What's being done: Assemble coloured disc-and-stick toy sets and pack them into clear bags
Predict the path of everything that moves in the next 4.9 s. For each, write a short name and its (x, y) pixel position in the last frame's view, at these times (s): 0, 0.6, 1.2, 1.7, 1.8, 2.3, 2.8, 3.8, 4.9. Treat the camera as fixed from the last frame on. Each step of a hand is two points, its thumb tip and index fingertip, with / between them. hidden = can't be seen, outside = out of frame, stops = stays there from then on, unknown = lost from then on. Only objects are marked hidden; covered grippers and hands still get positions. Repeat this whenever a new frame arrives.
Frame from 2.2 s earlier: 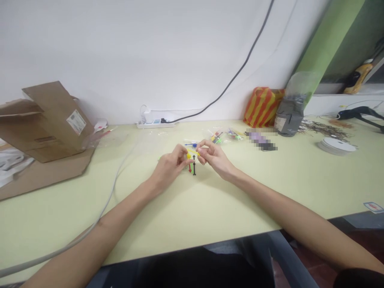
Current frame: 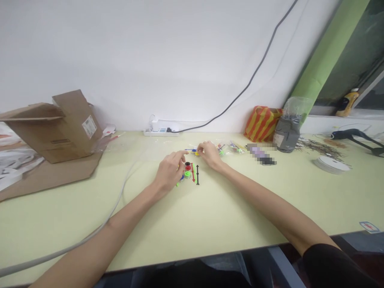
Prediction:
black disc: (188, 164) (188, 160) (191, 158) (192, 161) (192, 160) (193, 160) (192, 160) (198, 164) (201, 154)
black stick: (197, 174) (197, 174) (197, 174) (200, 177) (199, 177) (200, 172) (199, 164) (194, 165) (202, 154)
left hand: (181, 161)/(189, 156) (175, 163)/(185, 162) (191, 162)/(192, 156) (189, 165)/(189, 162) (189, 166)/(190, 160) (190, 165)/(192, 160) (191, 164)/(192, 159) (200, 166)/(200, 165) (182, 161)/(189, 150)
right hand: (200, 152)/(197, 153) (186, 159)/(186, 162) (194, 157)/(192, 156) (200, 173)/(199, 175) (202, 173)/(200, 175) (205, 171)/(201, 170) (202, 163)/(205, 165) (200, 159)/(201, 161) (203, 154)/(203, 152)

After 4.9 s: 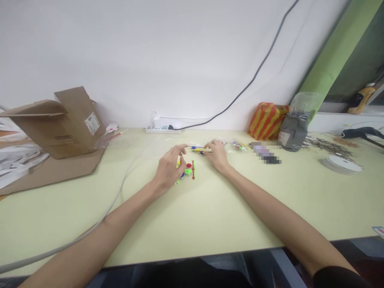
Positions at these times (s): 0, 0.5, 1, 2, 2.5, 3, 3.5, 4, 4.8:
red disc: (189, 166) (189, 166) (190, 156) (189, 157) (195, 161) (198, 163) (197, 162) (197, 160) (196, 159)
red stick: (194, 170) (194, 170) (194, 170) (199, 155) (202, 158) (196, 159) stops
left hand: (182, 159)/(189, 148) (176, 160)/(187, 153) (190, 159)/(190, 153) (190, 160)/(188, 159) (197, 165)/(194, 163) (199, 167)/(195, 165) (198, 166)/(196, 163) (199, 163)/(199, 160) (197, 162)/(199, 158)
right hand: (205, 152)/(204, 150) (189, 164)/(188, 165) (191, 154)/(191, 155) (200, 151)/(202, 153) (201, 154)/(203, 158) (199, 157)/(202, 160) (198, 158)/(201, 164) (199, 157)/(201, 165) (199, 157)/(196, 158)

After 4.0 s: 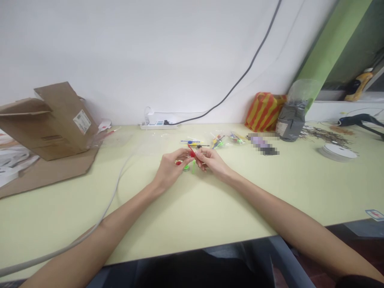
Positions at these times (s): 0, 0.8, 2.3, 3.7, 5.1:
left hand: (195, 158)/(195, 154) (194, 157)/(195, 153) (188, 150)/(190, 153) (192, 156)/(193, 154) (189, 165)/(188, 166)
right hand: (195, 151)/(198, 160) (194, 151)/(192, 153) (198, 147)/(198, 149) (192, 157)/(190, 151) (194, 160)/(193, 162)

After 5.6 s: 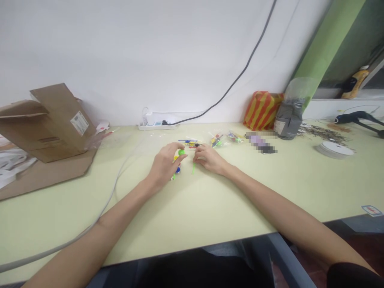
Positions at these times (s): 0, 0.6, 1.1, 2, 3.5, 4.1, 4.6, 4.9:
green disc: (182, 152) (180, 153) (188, 155) (188, 155) (188, 155) (195, 154) (194, 152) (193, 150)
green stick: (193, 166) (192, 163) (186, 152) (183, 153) (181, 159) (193, 155) (191, 152) (188, 150)
left hand: (186, 155)/(185, 152) (188, 155)/(185, 153) (191, 159)/(193, 155) (195, 159)/(196, 153) (195, 158)/(196, 156) (175, 146)/(174, 138) (174, 153)/(182, 147) (173, 151)/(180, 146)
right hand: (196, 161)/(194, 164) (199, 159)/(197, 163) (193, 152)/(194, 153) (192, 149)/(198, 151) (193, 153)/(194, 153) (202, 152)/(199, 154) (199, 150)/(202, 153) (197, 151)/(198, 150)

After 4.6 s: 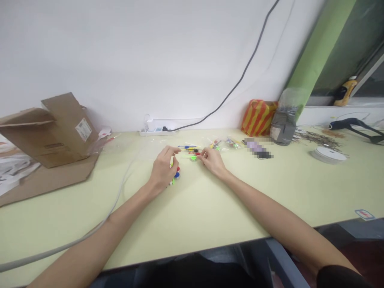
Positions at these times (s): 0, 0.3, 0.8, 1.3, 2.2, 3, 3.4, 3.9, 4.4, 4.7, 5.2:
yellow disc: (175, 164) (175, 164) (175, 164) (187, 162) hidden hidden (171, 153) (188, 158) (191, 163) stops
yellow stick: (171, 176) (171, 176) (171, 176) (171, 176) (171, 176) (170, 173) (183, 161) (195, 157) (187, 160) (186, 160) (183, 162)
left hand: (175, 158)/(181, 153) (173, 157)/(180, 152) (161, 159)/(173, 155) (169, 152)/(176, 150) (166, 147)/(164, 146) (163, 146)/(161, 145) (174, 150)/(175, 151) (189, 163)/(188, 157) (193, 168)/(191, 161) stops
right hand: (198, 156)/(201, 158) (196, 156)/(197, 156) (184, 164)/(179, 162) (188, 161)/(185, 163) (173, 170)/(172, 171) (172, 164)/(171, 167) (185, 156)/(186, 158) (197, 153)/(200, 157) (192, 159)/(195, 159) (193, 158)/(197, 159) (192, 161)/(198, 154)

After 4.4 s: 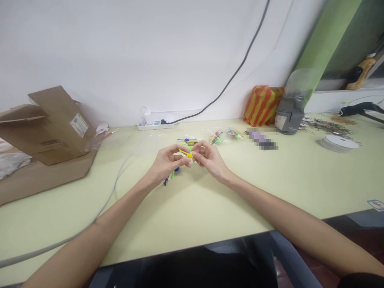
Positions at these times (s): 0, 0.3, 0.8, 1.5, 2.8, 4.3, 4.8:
yellow disc: (189, 156) (189, 154) (187, 155) (186, 156) (183, 154) (184, 148) (180, 151)
left hand: (192, 161)/(190, 154) (192, 159)/(191, 153) (193, 158)/(192, 154) (191, 157)/(190, 152) (165, 149)/(174, 148) (151, 150)/(161, 147) (154, 148)/(162, 147)
right hand: (191, 152)/(194, 152) (192, 151)/(196, 151) (191, 154)/(197, 146) (187, 160)/(184, 155) (184, 154)/(182, 157) (190, 153)/(187, 151) (186, 152)/(185, 155)

